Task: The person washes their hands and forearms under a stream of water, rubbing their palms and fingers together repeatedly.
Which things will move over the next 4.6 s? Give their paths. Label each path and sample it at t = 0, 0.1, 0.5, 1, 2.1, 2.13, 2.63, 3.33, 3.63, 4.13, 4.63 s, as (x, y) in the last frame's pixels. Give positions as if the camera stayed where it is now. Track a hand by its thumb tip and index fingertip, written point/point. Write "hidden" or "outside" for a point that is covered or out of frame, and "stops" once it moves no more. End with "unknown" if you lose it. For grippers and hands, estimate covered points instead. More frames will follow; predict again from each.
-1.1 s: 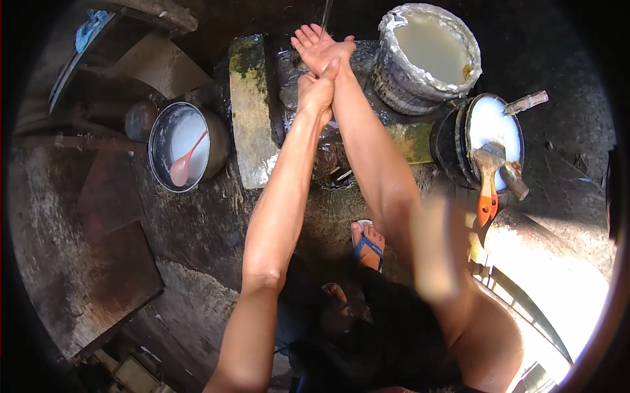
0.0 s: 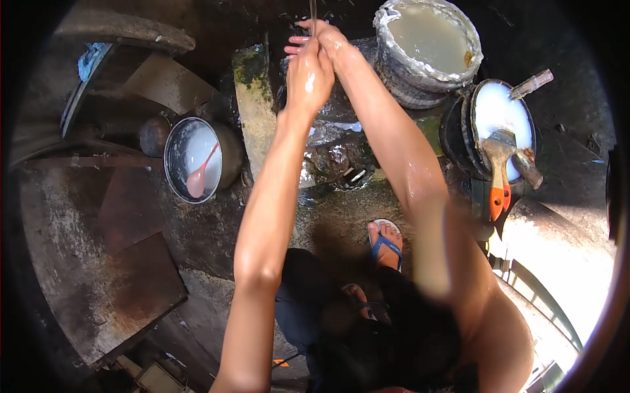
left hand: (328, 48)/(322, 41) (314, 65)/(311, 51) (271, 102)/(271, 101) (232, 113)/(237, 122) (234, 91)/(228, 105) (234, 92)/(227, 106) (216, 95)/(219, 106) (189, 117)/(217, 121) (190, 115)/(215, 92) (323, 12)/(316, 21) (314, 5)/(312, 25)
right hand: (301, 20)/(300, 21) (295, 29)/(292, 28) (302, 41)/(302, 38) (305, 49)/(293, 53) (300, 27)/(303, 39) (299, 27)/(303, 35) (284, 57)/(286, 49) (285, 49)/(280, 46) (213, 98)/(217, 76) (339, 25)/(290, 27) (323, 24)/(293, 24)

